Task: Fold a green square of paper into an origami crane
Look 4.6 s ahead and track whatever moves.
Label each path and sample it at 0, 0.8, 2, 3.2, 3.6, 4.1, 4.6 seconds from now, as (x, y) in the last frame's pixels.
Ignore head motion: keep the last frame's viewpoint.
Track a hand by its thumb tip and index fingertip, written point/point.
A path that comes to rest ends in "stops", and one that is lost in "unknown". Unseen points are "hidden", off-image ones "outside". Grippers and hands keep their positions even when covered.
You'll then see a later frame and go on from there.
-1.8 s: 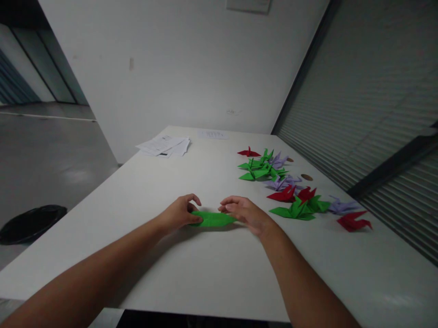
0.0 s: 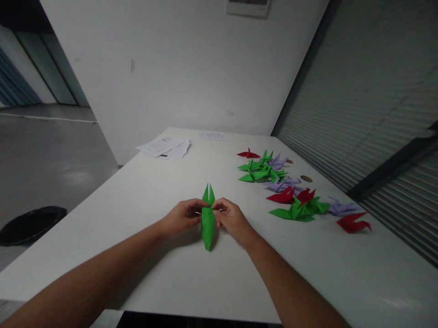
left hand: (206, 222)/(209, 208) (203, 223)/(209, 208) (206, 214)/(197, 209) (206, 215)/(203, 212) (206, 213)/(205, 215) (204, 209)/(204, 205) (202, 206)/(204, 203)
right hand: (211, 212)/(213, 209) (213, 215)/(212, 210) (207, 215)/(216, 209) (206, 219)/(212, 209) (205, 220)/(209, 210) (210, 222)/(200, 207) (210, 225)/(200, 204)

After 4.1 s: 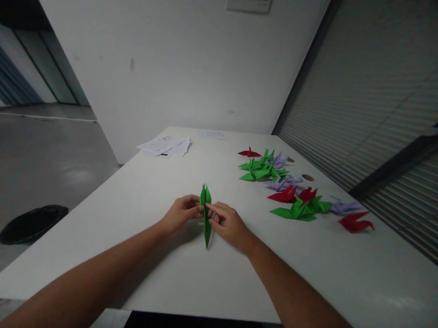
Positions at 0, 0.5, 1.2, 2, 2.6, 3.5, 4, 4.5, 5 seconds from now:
green folded origami paper: (206, 216) (206, 218) (209, 215) (211, 208) (209, 205) (216, 213) (214, 213) (212, 207) (211, 212)
left hand: (205, 209)/(205, 205) (203, 205)/(204, 202) (206, 210)/(205, 204) (208, 215)/(211, 209) (209, 215)/(205, 209) (208, 233)/(220, 235) (206, 237)/(219, 228) (206, 239)/(215, 225) (204, 238)/(214, 228)
right hand: (210, 221)/(200, 206) (211, 224)/(201, 203) (206, 226)/(203, 209) (209, 214)/(220, 206) (205, 218)/(211, 214) (214, 226)/(221, 217) (226, 223)/(210, 216) (223, 230)/(206, 213) (213, 227)/(210, 204)

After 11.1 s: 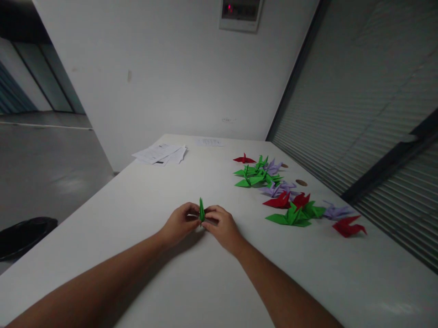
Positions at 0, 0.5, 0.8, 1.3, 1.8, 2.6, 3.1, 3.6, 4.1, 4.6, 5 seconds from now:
green folded origami paper: (201, 211) (199, 217) (199, 219) (202, 219) (203, 218) (202, 221) (203, 217) (203, 215) (203, 215) (202, 220) (203, 220)
left hand: (203, 222)/(200, 214) (197, 228)/(196, 222) (198, 228)/(194, 226) (198, 228)/(196, 226) (198, 226)/(192, 224) (200, 230)/(197, 217) (204, 228)/(200, 212) (202, 222)/(196, 216) (202, 222)/(198, 221) (202, 224)/(197, 222) (203, 222)/(191, 219)
right hand: (202, 223)/(200, 220) (207, 227)/(203, 227) (205, 228)/(205, 229) (208, 227)/(209, 228) (208, 226)/(210, 224) (208, 229)/(198, 220) (205, 225)/(205, 222) (206, 223)/(207, 216) (206, 223)/(204, 222) (205, 223)/(206, 223) (205, 222)/(212, 214)

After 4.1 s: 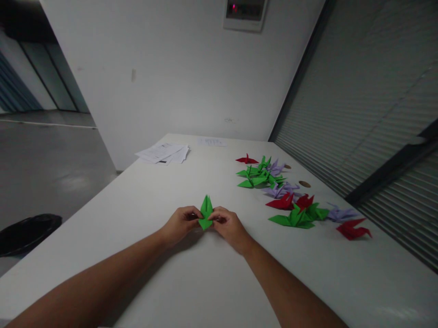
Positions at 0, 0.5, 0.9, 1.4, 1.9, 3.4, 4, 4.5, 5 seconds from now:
left hand: (205, 222)/(201, 221) (206, 224)/(200, 221) (206, 221)/(195, 218) (204, 220)/(194, 216) (204, 221)/(195, 216) (205, 218)/(193, 216) (205, 218)/(192, 216) (203, 222)/(202, 222) (209, 226)/(208, 219)
right hand: (210, 222)/(208, 222) (209, 222)/(210, 223) (208, 221)/(216, 214) (208, 228)/(200, 218) (210, 228)/(205, 208) (207, 219)/(213, 224) (208, 219)/(214, 224) (210, 219)/(215, 223) (208, 226)/(209, 229)

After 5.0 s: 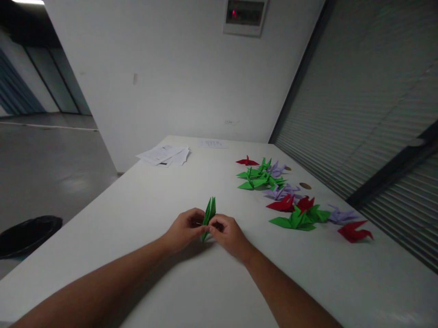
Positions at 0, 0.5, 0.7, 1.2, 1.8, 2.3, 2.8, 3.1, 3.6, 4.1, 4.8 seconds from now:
left hand: (210, 228)/(208, 222) (205, 220)/(198, 213) (205, 220)/(198, 214) (204, 220)/(203, 219) (207, 224)/(197, 214) (209, 228)/(199, 215) (211, 232)/(203, 215) (211, 233)/(203, 217) (211, 228)/(204, 215) (211, 224)/(203, 215) (208, 221)/(201, 215)
right hand: (209, 228)/(209, 231) (210, 222)/(214, 218) (210, 220)/(214, 216) (214, 222)/(211, 221) (206, 223)/(210, 222) (207, 222)/(214, 226) (209, 218)/(216, 225) (214, 213)/(219, 221) (212, 217)/(217, 225) (209, 221)/(214, 225) (208, 224)/(214, 228)

